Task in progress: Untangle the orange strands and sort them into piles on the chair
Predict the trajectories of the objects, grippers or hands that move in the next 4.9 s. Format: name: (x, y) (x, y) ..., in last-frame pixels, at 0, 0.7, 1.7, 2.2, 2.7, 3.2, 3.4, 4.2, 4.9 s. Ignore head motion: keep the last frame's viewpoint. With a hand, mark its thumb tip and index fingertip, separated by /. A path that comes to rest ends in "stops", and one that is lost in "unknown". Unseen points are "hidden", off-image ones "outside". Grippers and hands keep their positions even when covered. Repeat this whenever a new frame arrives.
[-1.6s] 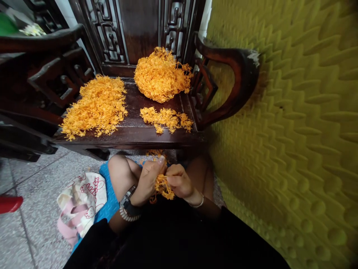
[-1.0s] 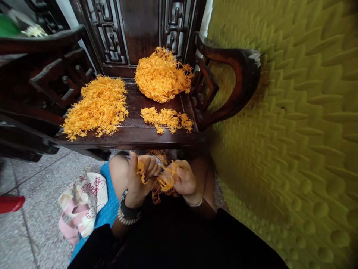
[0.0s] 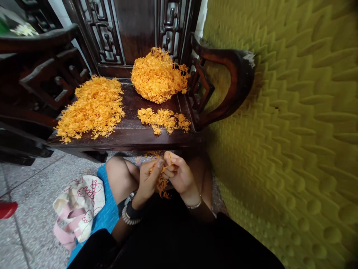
branching orange strand bunch: (163, 179) (181, 168) (191, 167) (177, 202) (175, 212) (171, 185) (168, 170) (195, 197) (210, 216)
left hand: (161, 161)/(160, 173) (169, 111)/(164, 111) (174, 177)/(178, 157) (167, 180)/(170, 175) (173, 189)/(170, 197) (150, 168)/(157, 159) (155, 170)/(161, 166) (161, 189)/(166, 191) (144, 207)/(167, 192)
right hand: (169, 158)/(170, 165) (205, 140)/(203, 140) (239, 137)/(251, 139) (245, 163)/(237, 155) (173, 188)/(170, 184) (184, 182)/(181, 187) (181, 195)/(172, 173) (175, 175)/(190, 183) (184, 194)/(202, 200)

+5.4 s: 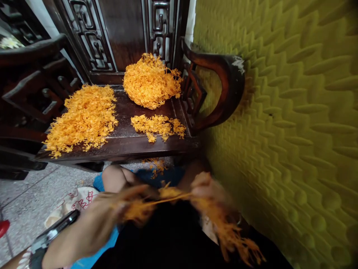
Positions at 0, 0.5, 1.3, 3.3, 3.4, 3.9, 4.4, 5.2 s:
branching orange strand bunch: (215, 215) (214, 177) (199, 168) (205, 194) (201, 188) (197, 175) (191, 175) (200, 183)
left hand: (111, 203)/(130, 183) (164, 128)/(161, 128) (190, 145)/(194, 136) (96, 184)/(96, 190) (117, 175)/(108, 181) (172, 124)/(171, 119) (186, 162)/(187, 146) (140, 135)/(137, 136)
right hand: (192, 192)/(197, 200) (212, 144)/(219, 161) (209, 146)/(205, 158) (217, 190)/(217, 198) (212, 185)/(214, 196) (203, 154)/(197, 161) (183, 154)/(182, 163) (211, 152)/(206, 162)

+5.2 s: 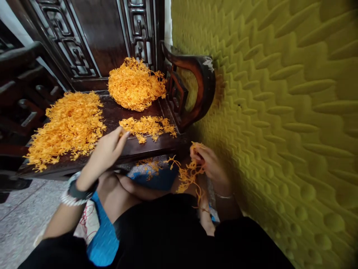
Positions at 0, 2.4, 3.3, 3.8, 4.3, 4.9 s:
branching orange strand bunch: (189, 173) (192, 171) (181, 158) (158, 188) (159, 192) (164, 191)
right hand: (196, 144)/(193, 154) (219, 139)/(214, 152) (209, 129)/(205, 140) (212, 157)/(207, 147) (206, 219)/(192, 166) (166, 173)/(162, 183)

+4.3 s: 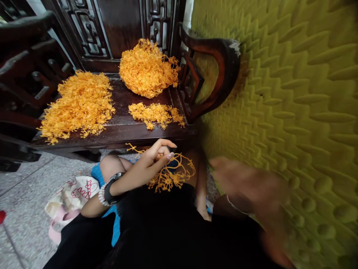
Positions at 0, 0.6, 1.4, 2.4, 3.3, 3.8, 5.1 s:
branching orange strand bunch: (169, 173) (172, 175) (177, 180) (176, 185) (162, 189) (193, 160) (171, 164)
left hand: (172, 154)/(175, 147) (174, 179)/(167, 166) (168, 180)/(168, 173) (166, 177)/(161, 167) (151, 166)/(148, 178) (124, 134)/(124, 126) (175, 148)/(172, 154)
right hand: (218, 199)/(206, 152) (175, 159)/(171, 167) (171, 172)/(185, 175) (162, 164)/(175, 173) (162, 182)/(179, 182) (214, 152)/(217, 169) (177, 165)/(170, 163)

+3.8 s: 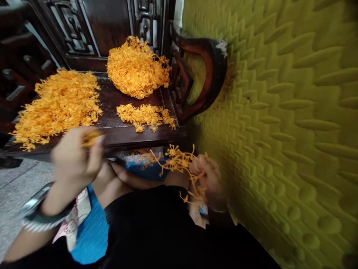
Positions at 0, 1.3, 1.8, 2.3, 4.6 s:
branching orange strand bunch: (182, 164) (157, 170) (130, 207) (136, 201) hidden
left hand: (106, 139)/(107, 130) (161, 154)/(158, 159) unknown
right hand: (202, 156)/(206, 174) (162, 173)/(156, 169) (128, 181)/(144, 197) (153, 165)/(164, 184) (158, 158)/(159, 156)

